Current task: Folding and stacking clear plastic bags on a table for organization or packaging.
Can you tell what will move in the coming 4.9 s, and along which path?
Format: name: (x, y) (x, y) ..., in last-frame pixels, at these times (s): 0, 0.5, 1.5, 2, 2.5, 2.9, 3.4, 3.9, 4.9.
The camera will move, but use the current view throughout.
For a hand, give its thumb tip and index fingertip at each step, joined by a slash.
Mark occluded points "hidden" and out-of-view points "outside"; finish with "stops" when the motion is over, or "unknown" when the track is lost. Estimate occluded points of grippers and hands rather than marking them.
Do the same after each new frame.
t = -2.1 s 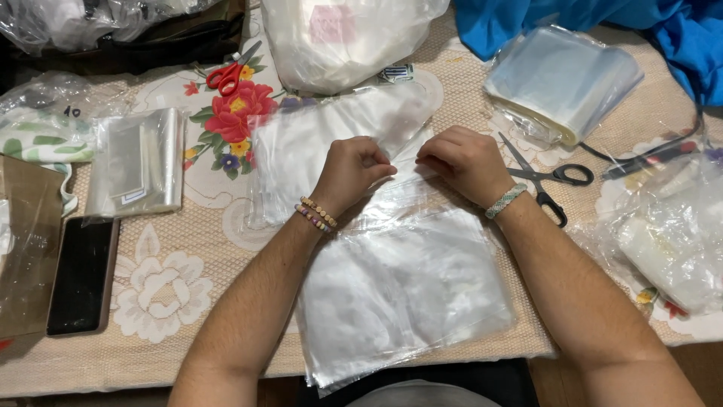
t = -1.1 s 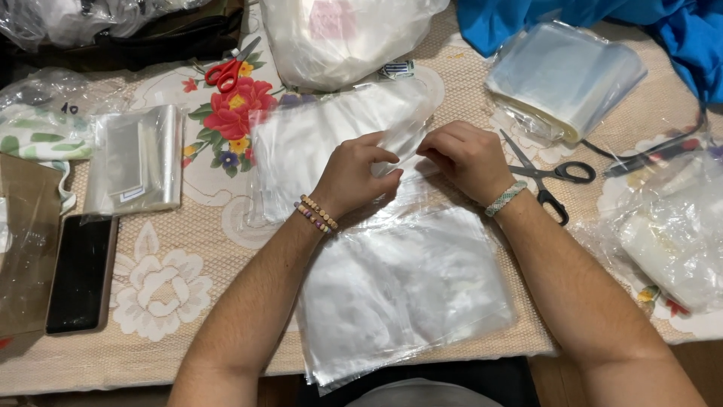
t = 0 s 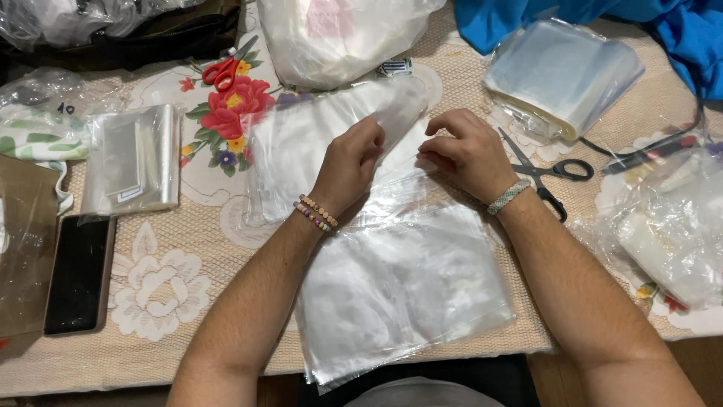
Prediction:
left hand: (380, 149)/(379, 147) (390, 165)/(389, 162) (392, 161)/(393, 160) (392, 165)/(383, 160) (386, 158)/(399, 151) (397, 166)/(396, 161) (392, 165)/(401, 157) (399, 166)/(396, 162) (381, 148)/(379, 143)
right hand: (422, 151)/(424, 149) (421, 143)/(430, 139) (411, 163)/(412, 137) (409, 151)/(407, 135) (415, 144)/(415, 142) (415, 144)/(425, 143) (417, 168)/(415, 155) (417, 143)/(419, 138) (425, 126)/(415, 139)

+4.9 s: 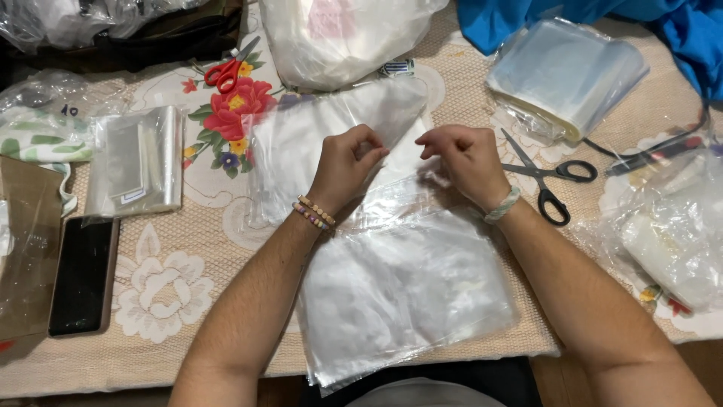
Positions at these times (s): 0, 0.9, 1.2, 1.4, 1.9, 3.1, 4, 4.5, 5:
thin bunch of clear plastic bags: (333, 136) (334, 148) (338, 148) (336, 145) (355, 137) (368, 79) (398, 247) (398, 275) hidden
left hand: (384, 152)/(383, 148) (405, 165)/(400, 168) (416, 176)/(400, 177) (422, 184)/(397, 174) (263, 151)/(220, 138) (285, 144)/(288, 135) (327, 271)/(324, 241) (319, 300)/(311, 277) (402, 240)/(396, 212)
right hand: (429, 131)/(419, 144) (402, 90)/(408, 139) (412, 132)/(419, 133) (400, 134)/(404, 130) (438, 109)/(439, 105) (449, 96)/(451, 84) (483, 216)/(475, 225) (481, 262)/(483, 250) (435, 355)/(430, 303)

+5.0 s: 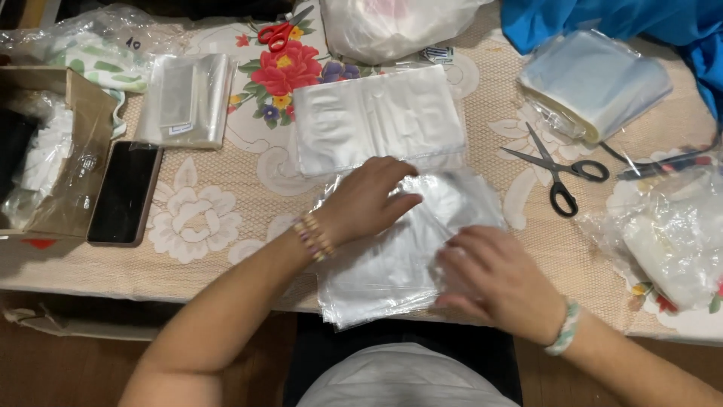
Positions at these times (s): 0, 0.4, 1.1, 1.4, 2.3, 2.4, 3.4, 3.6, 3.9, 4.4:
single transparent plastic bag: hidden (673, 169) (673, 169) (673, 169) (667, 176) (671, 174) (579, 26) (522, 44) (403, 126) (413, 142)
left hand: (419, 199)/(416, 176) (446, 199)/(427, 182) (450, 213)/(428, 187) (461, 218)/(437, 191) (415, 203)/(418, 174) (415, 201)/(418, 176) (476, 82)/(434, 64) (417, 93)/(421, 85) (331, 126)/(335, 123) (420, 64)/(456, 65)
right hand: (435, 304)/(437, 258) (391, 326)/(388, 280) (379, 315)/(381, 254) (377, 319)/(381, 268) (647, 146)/(690, 130) (649, 145)/(686, 152) outside (553, 27)/outside (469, 95)/(481, 75) (431, 104)/(441, 96)

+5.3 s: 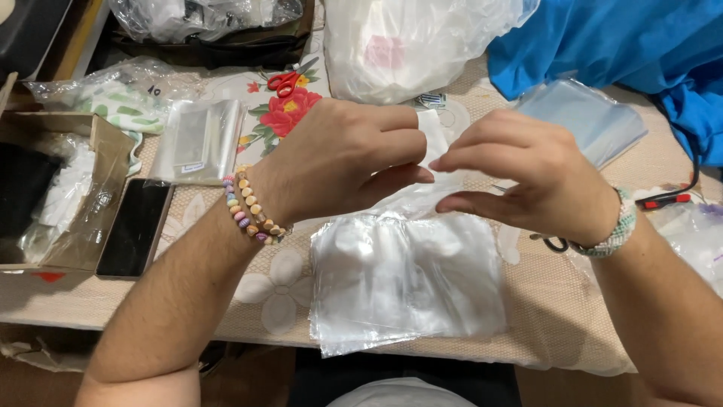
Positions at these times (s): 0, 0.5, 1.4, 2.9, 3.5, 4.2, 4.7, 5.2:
single transparent plastic bag: (424, 198) (431, 210) (470, 215) (441, 183) (383, 157) (377, 160) stops
left hand: (435, 171)/(396, 160) (422, 200)/(387, 194) (457, 199)/(437, 222) (395, 143)/(385, 162) (304, 134)/(307, 141) (395, 241)/(381, 237) (385, 241)/(366, 230) (385, 247)/(362, 226)
right hand: (436, 212)/(439, 169) (444, 193)/(440, 172) (467, 190)/(469, 191) (364, 206)/(414, 98) (462, 191)/(499, 132) (356, 342)/(347, 311) (336, 379)/(332, 313) (325, 372)/(320, 309)

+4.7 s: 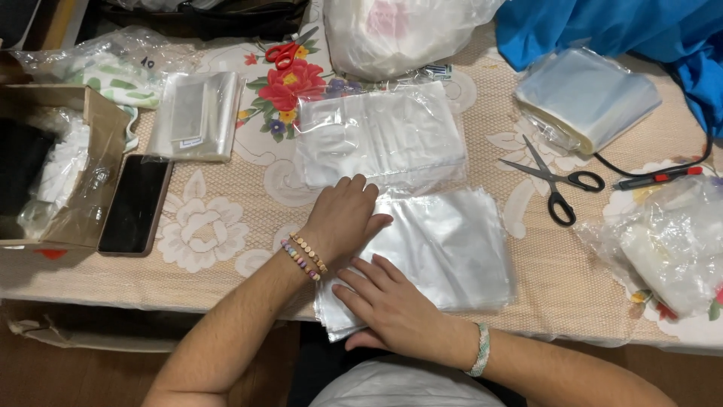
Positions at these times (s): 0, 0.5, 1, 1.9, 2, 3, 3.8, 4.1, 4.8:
stack of clear plastic bags: (412, 256) (419, 251) (425, 251) (428, 251) (428, 252) (427, 263) (442, 225) (421, 249) (408, 252)
left hand: (389, 216)/(370, 205) (390, 222)/(366, 202) (452, 206)/(415, 196) (448, 211)/(414, 210) (447, 217)/(418, 215) (420, 216)/(421, 219) (444, 183)/(444, 168) (390, 218)/(410, 211) (369, 277)/(358, 278)
right hand: (342, 351)/(336, 287) (330, 344)/(325, 283) (391, 316)/(382, 296) (392, 317)/(382, 297) (393, 317)/(383, 297) (450, 344)/(546, 291) (495, 229)/(496, 222) (454, 277)/(437, 241) (429, 286)/(441, 226)

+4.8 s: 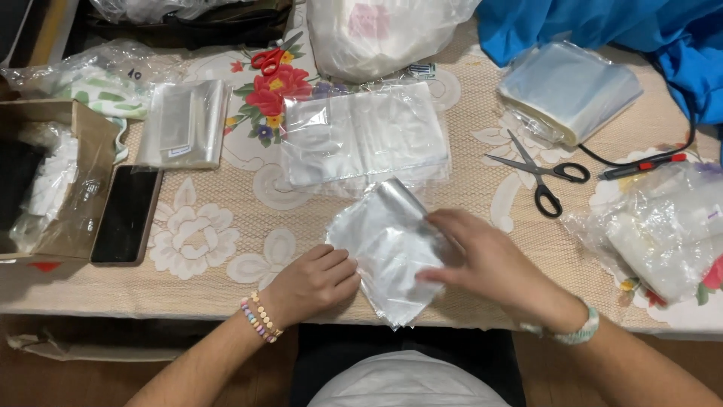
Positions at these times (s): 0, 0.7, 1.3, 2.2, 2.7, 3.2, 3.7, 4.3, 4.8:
stack of clear plastic bags: (389, 251) (397, 232) (400, 192) (409, 176) (429, 171) (431, 208) (418, 232) (425, 280) (438, 272)
left hand: (358, 278)/(347, 280) (354, 252)/(332, 202) (397, 197)/(398, 181) (397, 180)/(392, 162) (403, 182)/(411, 156) (405, 209)/(399, 173) (393, 215)/(392, 196) (378, 267)/(403, 234) (412, 296)/(413, 293)
right hand: (415, 283)/(427, 224) (429, 236)/(422, 230) (421, 201)/(420, 187) (432, 198)/(436, 175) (468, 186)/(456, 162) (445, 214)/(452, 184) (437, 221)/(430, 206) (466, 282)/(453, 261) (465, 272)/(466, 254)

